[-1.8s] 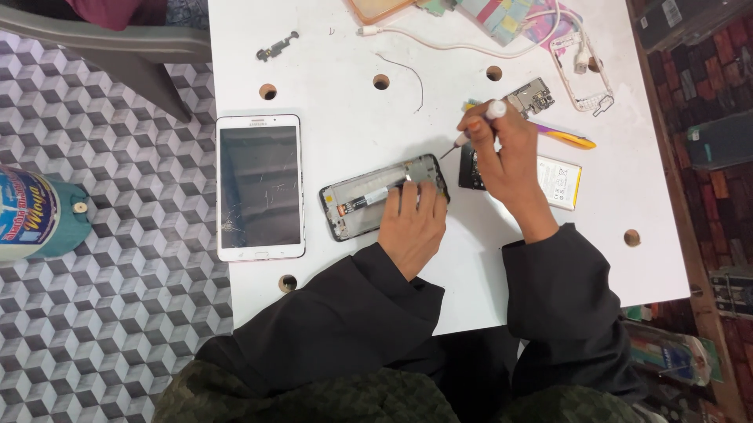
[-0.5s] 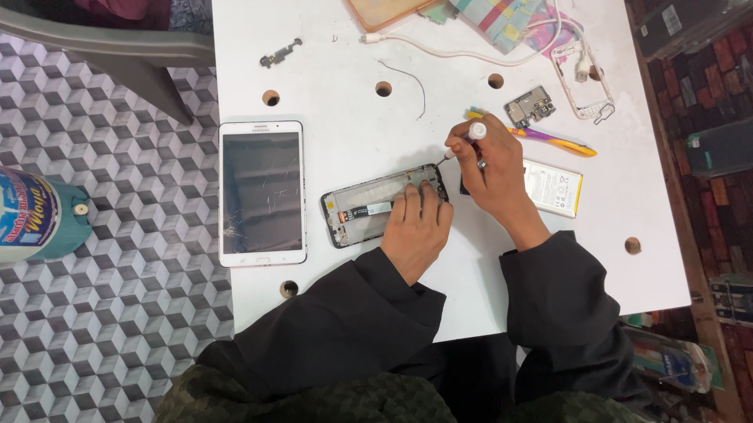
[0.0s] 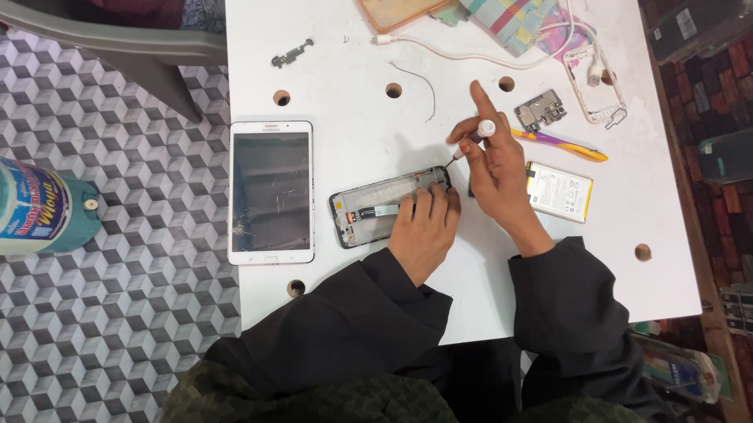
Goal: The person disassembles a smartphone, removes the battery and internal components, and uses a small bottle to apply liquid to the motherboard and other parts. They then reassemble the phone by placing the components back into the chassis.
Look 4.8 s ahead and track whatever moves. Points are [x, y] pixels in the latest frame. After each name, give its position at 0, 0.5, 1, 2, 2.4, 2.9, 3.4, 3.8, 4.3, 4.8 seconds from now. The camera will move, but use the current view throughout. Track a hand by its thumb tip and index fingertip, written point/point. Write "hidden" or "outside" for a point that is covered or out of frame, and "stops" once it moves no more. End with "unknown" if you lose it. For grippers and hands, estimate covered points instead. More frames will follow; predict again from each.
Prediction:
purple precision screwdriver: [471, 141] [466, 126] [476, 115] [442, 146] [453, 130] [468, 125] [461, 129] [459, 130] [459, 140] [450, 141]
right hand: [463, 139]/[473, 91] [460, 134]/[483, 94] [471, 126]/[506, 75] [441, 153]/[445, 122] [444, 142]/[466, 103] [448, 138]/[492, 94] [441, 143]/[483, 101] [444, 143]/[479, 101] [448, 151]/[471, 110] [442, 155]/[457, 115]

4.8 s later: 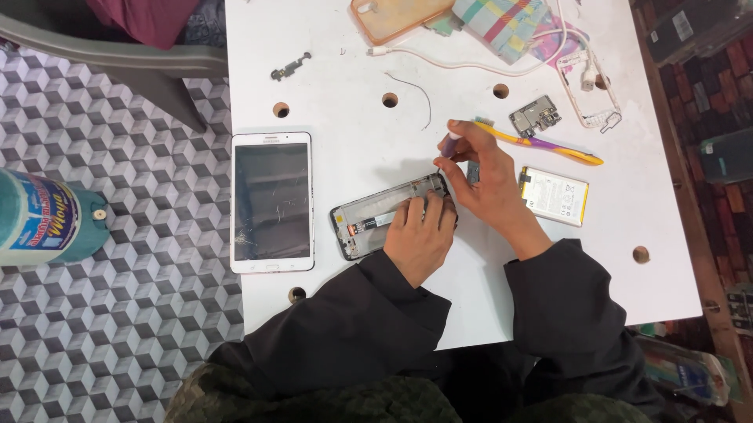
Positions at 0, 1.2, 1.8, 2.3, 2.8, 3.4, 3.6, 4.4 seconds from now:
purple precision screwdriver: [447, 147] [508, 159] [512, 153] [505, 165] [504, 133] [563, 147] [545, 162] [542, 151]
open smartphone chassis: [392, 216] [411, 214] [410, 214] [407, 213] [412, 212] stops
small charging circuit board: [474, 172] [474, 172] [484, 176] [483, 183] [472, 149] [459, 151] stops
left hand: [449, 220]/[444, 199] [454, 238]/[462, 218] [448, 234]/[457, 217] [447, 225]/[453, 213] [455, 232]/[460, 221] [450, 229]/[462, 209] [450, 229]/[460, 210] [455, 219]/[442, 195]
right hand: [440, 161]/[454, 122] [499, 206]/[502, 158] [504, 165]/[507, 150] [493, 188]/[500, 167] [490, 146]/[500, 133] [539, 175]/[555, 155] [536, 223]/[538, 161] [526, 196]/[539, 139]

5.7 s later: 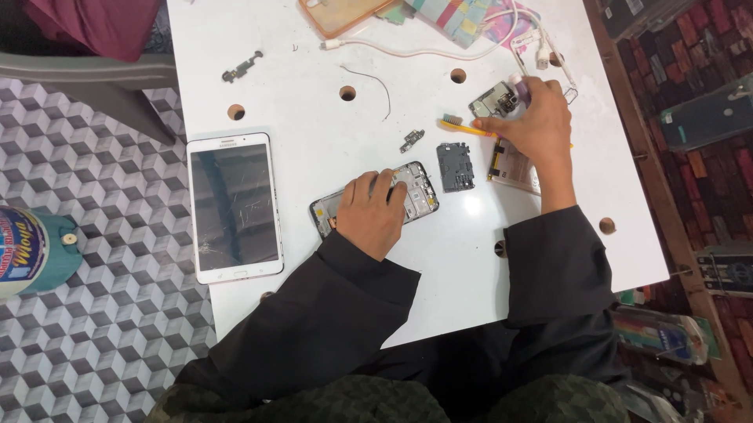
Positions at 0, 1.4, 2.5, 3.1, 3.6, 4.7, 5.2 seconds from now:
purple precision screwdriver: [524, 92] [439, 150] [440, 146] [440, 149] [439, 150] [437, 138] [428, 144]
phone motherboard: [494, 102] [418, 188] stops
left hand: [396, 202]/[401, 183] [375, 200]/[386, 182] [379, 199]/[390, 174] [384, 199]/[394, 174] [382, 199]/[392, 174] [414, 205]/[395, 174] [407, 199]/[395, 175]
right hand: [473, 126]/[518, 88] [422, 173]/[420, 164] [425, 170]/[424, 164] [420, 176]/[421, 164] [423, 175]/[422, 165] [431, 141]/[419, 126] [424, 150]/[416, 135]

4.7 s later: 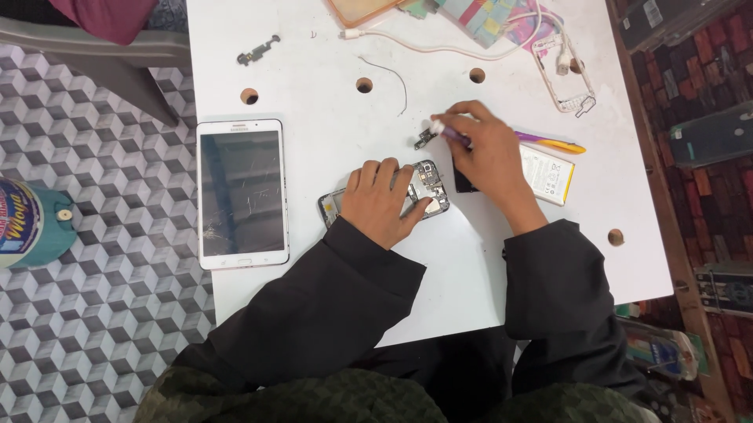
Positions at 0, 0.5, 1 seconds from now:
left hand: [425, 201]/[408, 167] [419, 194]/[408, 168] [413, 191]/[410, 170]

